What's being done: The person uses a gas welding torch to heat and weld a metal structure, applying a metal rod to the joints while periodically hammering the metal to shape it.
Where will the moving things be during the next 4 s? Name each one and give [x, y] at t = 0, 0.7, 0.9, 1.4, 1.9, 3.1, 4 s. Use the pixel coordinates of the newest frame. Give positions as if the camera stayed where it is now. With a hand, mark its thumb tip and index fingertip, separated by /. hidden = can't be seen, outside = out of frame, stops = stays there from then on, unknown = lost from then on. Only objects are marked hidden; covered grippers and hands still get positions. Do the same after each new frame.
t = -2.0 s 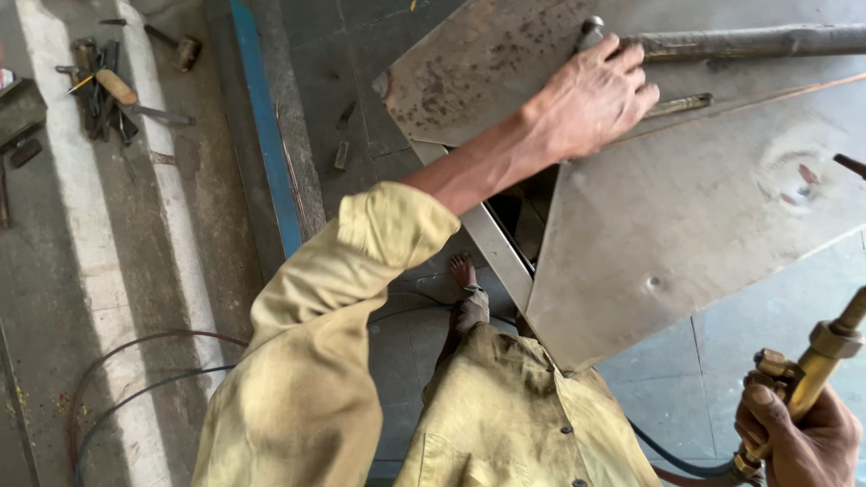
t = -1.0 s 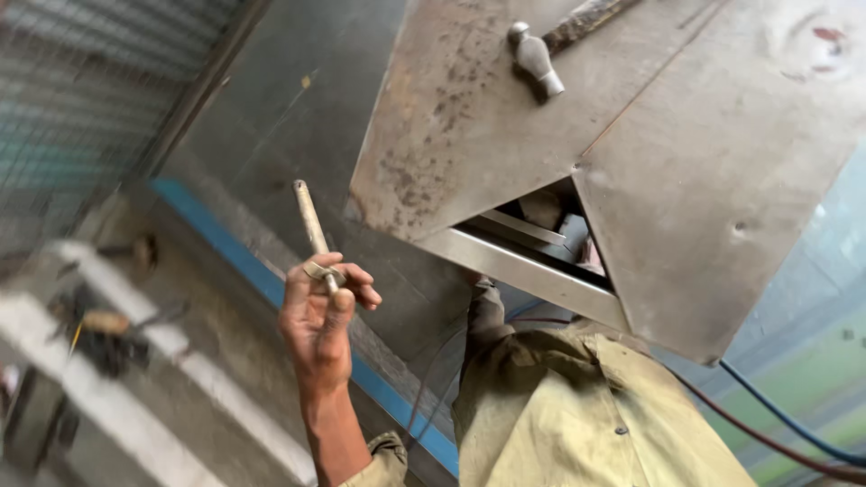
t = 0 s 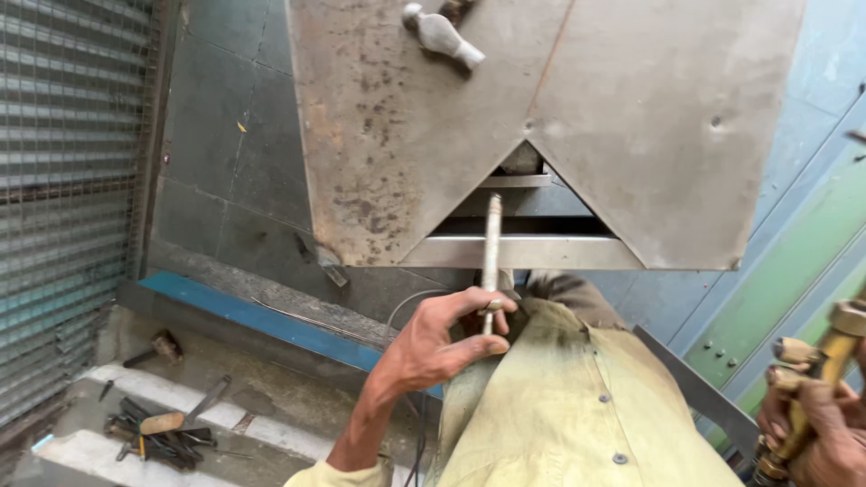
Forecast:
brass gas welding torch: [847, 322] [727, 276] [714, 278] [741, 267] outside [705, 306] [728, 290]
metal spark lighter: [491, 260] [604, 242] [603, 243] [610, 242] [513, 100] [368, 23] [368, 23]
left hand: [503, 343]/[511, 304] [641, 332]/[638, 300] [641, 322]/[634, 300] [636, 337]/[632, 301] [531, 193]/[526, 189] [745, 379]/[707, 356] [758, 360]/[750, 329]
right hand: [797, 396]/[797, 358] [728, 354]/[744, 293] [719, 355]/[732, 295] [736, 350]/[758, 281] [861, 335]/[835, 308] [721, 372]/[725, 306] [726, 367]/[745, 299]

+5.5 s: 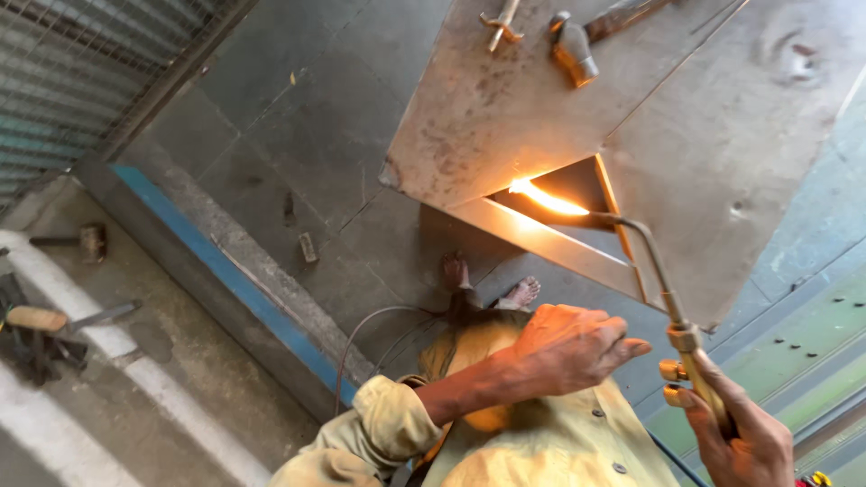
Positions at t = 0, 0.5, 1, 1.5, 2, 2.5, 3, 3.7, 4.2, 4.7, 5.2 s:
brass gas welding torch: [683, 337] [579, 298] [640, 307] [657, 294] [624, 341] [618, 330] [720, 348] [760, 341] [726, 380] outside outside
metal spark lighter: [506, 14] [506, 14] [506, 14] [506, 14] [506, 14] [506, 14] [511, 8] [506, 139] hidden hidden hidden
left hand: [645, 349]/[608, 342] [574, 361]/[549, 362] [584, 345]/[582, 346] [657, 339]/[643, 325] [440, 161]/[498, 102] [481, 151]/[506, 80] [496, 71]/[511, 40] [510, 213]/[513, 176] [499, 126]/[503, 106] [823, 346]/[842, 349] outside
right hand: [683, 389]/[703, 345] [602, 357]/[591, 313] [657, 374]/[653, 316] [669, 366]/[680, 305] [653, 405]/[641, 355] [648, 388]/[637, 342] [732, 398]/[677, 372] [769, 390]/[717, 375] [706, 423]/[680, 398] outside outside

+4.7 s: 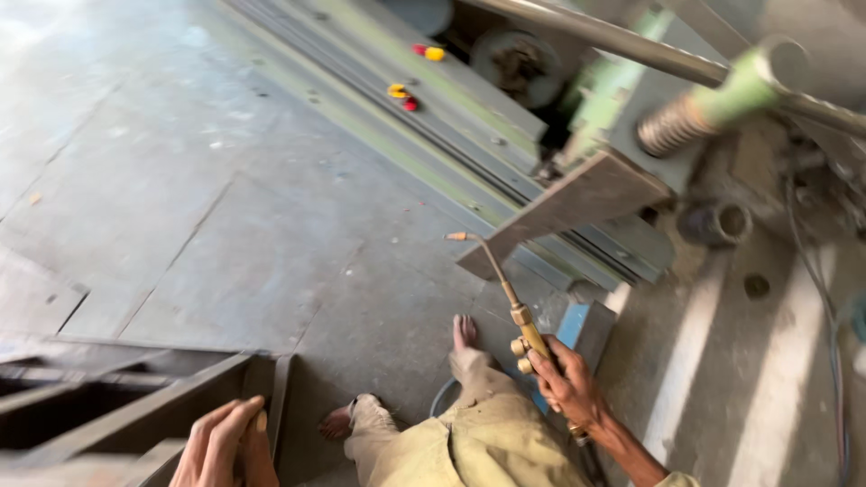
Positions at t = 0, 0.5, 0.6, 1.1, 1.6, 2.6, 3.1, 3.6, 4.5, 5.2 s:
brass gas welding torch: [521, 315] [671, 388] [709, 442] [712, 448] [645, 301] [586, 293] [624, 306] [657, 289] [642, 293] [623, 304]
small metal safety pin: hidden hidden hidden hidden [619, 327] [532, 360] [493, 331] [560, 316] [538, 315] [552, 337]
left hand: [259, 407]/[252, 397] [537, 298]/[530, 308] [551, 272]/[537, 281] [539, 268]/[525, 271] [613, 347]/[613, 346] [546, 353]/[548, 349] [489, 313]/[488, 298] [553, 292]/[553, 283] [537, 283]/[536, 282] [527, 311]/[528, 300]
right hand: [531, 352]/[517, 345] [681, 424]/[674, 414] [705, 460]/[697, 451] [699, 479]/[689, 475] [631, 362]/[634, 340] [574, 351]/[575, 329] [624, 338]/[607, 327] [657, 323]/[632, 315] [643, 328]/[624, 320] [624, 338]/[606, 329]

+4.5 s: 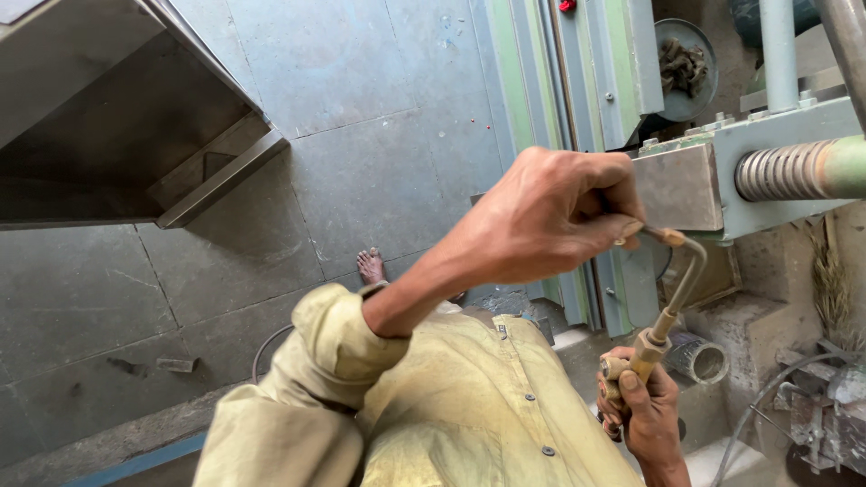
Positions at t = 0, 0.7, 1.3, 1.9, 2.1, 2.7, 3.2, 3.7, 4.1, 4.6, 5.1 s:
brass gas welding torch: [651, 345] [620, 345] [624, 331] [677, 415] [635, 436] [608, 411] [610, 319] [478, 273] [244, 98] [69, 80] [33, 140]
metal spark lighter: hidden hidden hidden hidden hidden hidden outside outside outside [83, 207] [20, 218]
small metal safety pin: [622, 239] [638, 263] [628, 229] [728, 257] [745, 261] [751, 173] hidden hidden hidden hidden hidden
left hand: [627, 222]/[626, 221] [606, 232]/[604, 231] [607, 200]/[609, 209] [643, 260]/[637, 265] [719, 256]/[710, 262] [649, 315]/[640, 338] [628, 380]/[615, 385] [283, 454]/[283, 433] outside outside outside
right hand: [628, 375]/[611, 359] [599, 374]/[585, 356] [605, 359]/[593, 346] [641, 426]/[624, 416] [607, 444]/[592, 436] [601, 438]/[612, 409] [572, 306]/[576, 262] [482, 296]/[473, 236] [303, 166]/[276, 91] [134, 103]/[104, 59] [79, 174]/[72, 127]

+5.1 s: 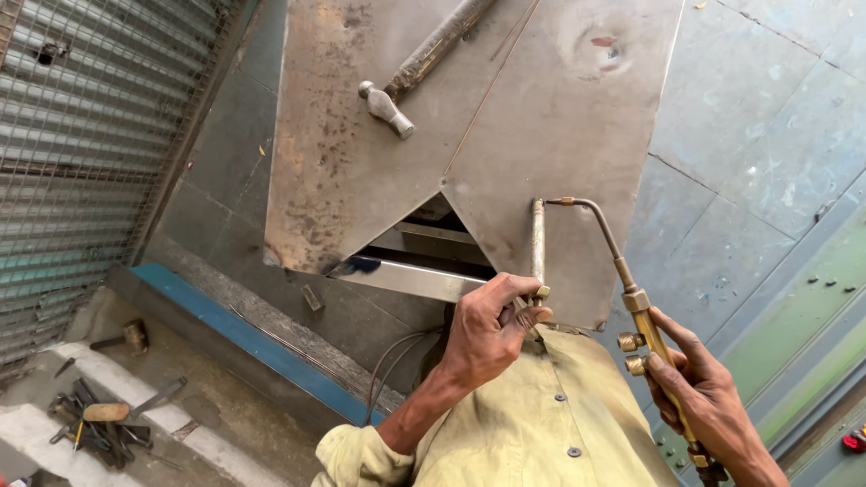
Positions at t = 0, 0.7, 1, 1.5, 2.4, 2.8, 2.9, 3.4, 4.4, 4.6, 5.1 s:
brass gas welding torch: [636, 300] [698, 288] [770, 296] [656, 325] [668, 321] [668, 320] [674, 317] [847, 349] [768, 290] [738, 268] [623, 315]
metal spark lighter: [539, 254] [440, 204] [313, 169] [309, 187] stops
thin copper filler rod: [494, 78] [494, 78] [494, 78] [494, 78] [494, 78] [494, 78] [494, 78] outside [220, 244] [121, 319] [128, 445]
left hand: [552, 313]/[541, 286] [457, 270]/[447, 245] [374, 230]/[357, 203] [668, 371]/[661, 361] [668, 365]/[682, 367] [666, 366]/[670, 370] [675, 363]/[649, 376] [515, 49]/[506, 37] [221, 184]/[255, 180] [201, 313]/[210, 302] [162, 376]/[172, 362]
right hand: [650, 358]/[653, 311] [690, 365]/[705, 307] [725, 380]/[781, 302] [654, 414]/[678, 332] [663, 404]/[687, 325] [662, 405]/[686, 327] [663, 399]/[690, 325] [844, 337]/[817, 345] [765, 286]/[752, 277] [734, 289]/[725, 281] [624, 366]/[618, 352]

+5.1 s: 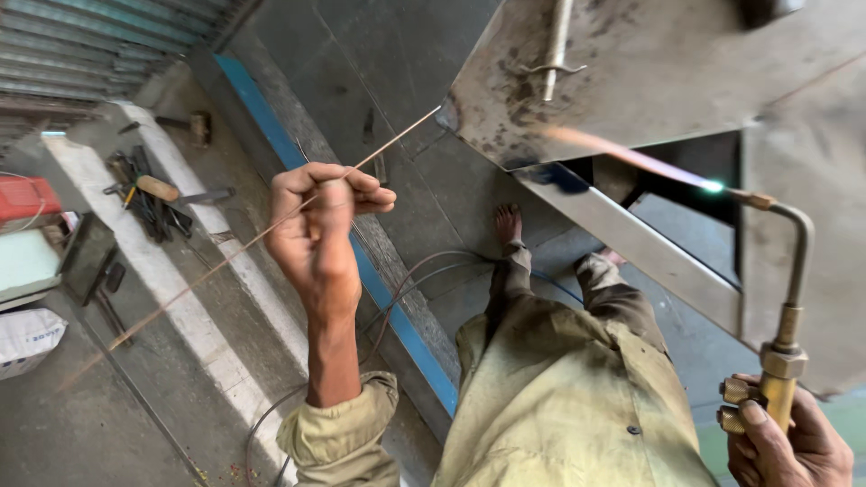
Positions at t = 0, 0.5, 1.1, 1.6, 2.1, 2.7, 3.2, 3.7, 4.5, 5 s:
brass gas welding torch: [782, 360] [689, 363] [670, 340] [667, 333] stops
thin copper filler rod: [257, 241] [343, 170] [391, 182] [409, 189] [409, 187] [410, 185] [428, 178] stops
left hand: [330, 184]/[341, 174] [420, 188]/[427, 180] [449, 204]/[443, 187] [449, 210]/[446, 194] [440, 206]/[439, 193] [455, 205]/[453, 190] [449, 197]/[451, 186] [448, 194]/[451, 186] [448, 193]/[447, 182] [430, 194]/[432, 192]
right hand: [753, 408]/[748, 390] [667, 404]/[672, 381] [649, 378]/[651, 367] [645, 370]/[650, 360] [644, 369]/[652, 356] stops

